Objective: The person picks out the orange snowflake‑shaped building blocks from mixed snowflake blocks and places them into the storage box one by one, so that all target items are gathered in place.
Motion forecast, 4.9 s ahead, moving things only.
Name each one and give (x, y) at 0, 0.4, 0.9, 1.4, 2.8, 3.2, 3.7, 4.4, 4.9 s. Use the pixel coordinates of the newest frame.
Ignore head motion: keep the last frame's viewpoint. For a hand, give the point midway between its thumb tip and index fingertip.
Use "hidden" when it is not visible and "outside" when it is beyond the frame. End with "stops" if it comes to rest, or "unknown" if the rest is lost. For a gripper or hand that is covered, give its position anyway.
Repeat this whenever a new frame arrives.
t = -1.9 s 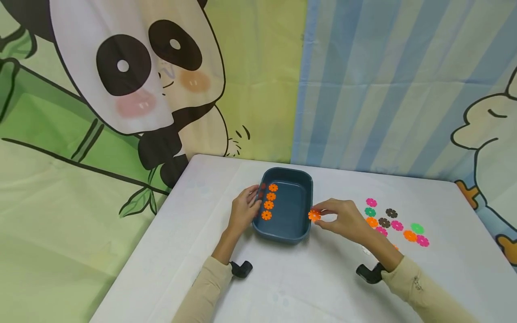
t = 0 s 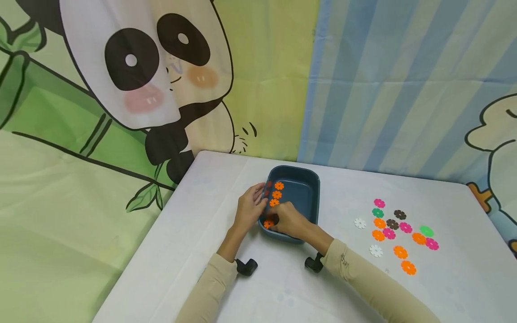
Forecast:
orange snowflake block: (380, 223) (380, 223) (380, 223) hidden (380, 223) (379, 223) (381, 223) (381, 226) (374, 214)
right hand: (265, 224) (268, 222) (268, 220) (323, 203) (379, 223) (377, 223) (378, 226) (379, 228) (376, 215)

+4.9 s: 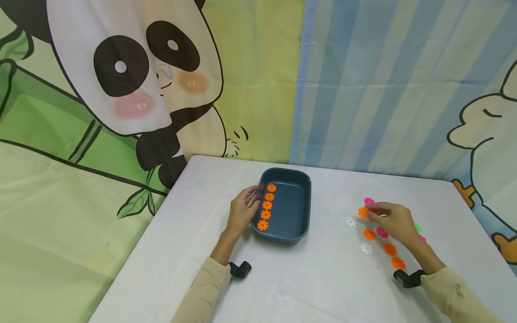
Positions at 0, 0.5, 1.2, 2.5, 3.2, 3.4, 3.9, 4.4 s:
orange snowflake block: (364, 213) (330, 191) (286, 182) (281, 187) stops
right hand: (366, 213) (332, 189) (287, 180) (281, 185) (283, 179) (293, 174) (355, 193) (371, 232)

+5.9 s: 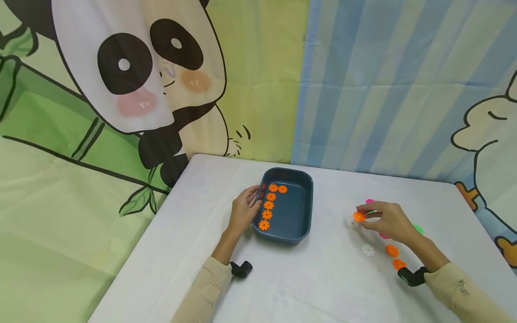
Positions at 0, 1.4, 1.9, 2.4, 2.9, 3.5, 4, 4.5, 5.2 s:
orange snowflake block: (359, 216) (285, 193) (281, 197) stops
right hand: (359, 219) (283, 194) (278, 197) (277, 197) (282, 191) (356, 197) (398, 226) (407, 240) (407, 238)

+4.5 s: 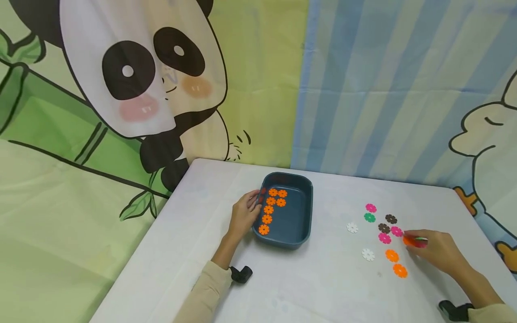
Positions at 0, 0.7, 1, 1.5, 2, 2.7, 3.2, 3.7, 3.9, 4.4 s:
orange snowflake block: (410, 240) (410, 240) (394, 228) (345, 209) (306, 202) (280, 207) stops
right hand: (407, 245) (407, 243) (391, 230) (343, 210) (303, 202) (276, 207) (274, 210) (274, 209) (275, 207) (314, 199)

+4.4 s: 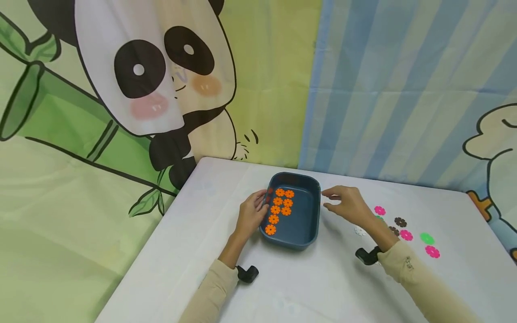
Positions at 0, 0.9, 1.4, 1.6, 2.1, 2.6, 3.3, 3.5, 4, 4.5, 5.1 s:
orange snowflake block: (402, 260) (402, 260) (402, 260) (402, 259) (402, 259) (404, 260) (402, 259) (399, 246) (352, 219) (312, 209) (289, 213)
right hand: (322, 200) (398, 246) (399, 262) (398, 263) (399, 262) (400, 263) (399, 263) (398, 252) (352, 222) (309, 211) (286, 215)

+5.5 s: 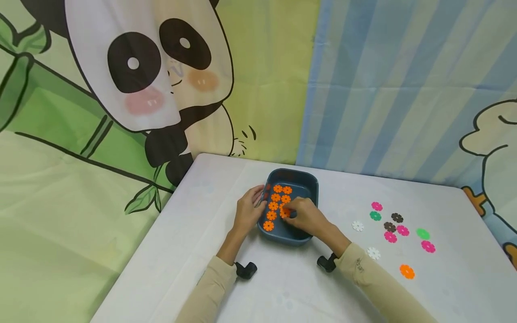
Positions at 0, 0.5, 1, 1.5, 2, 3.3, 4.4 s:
orange snowflake block: (407, 271) (407, 271) (407, 271) (407, 271) (407, 271) (408, 270) (331, 221)
right hand: (281, 215) (279, 219) (284, 212) (344, 219) (393, 251) (405, 276) (329, 223)

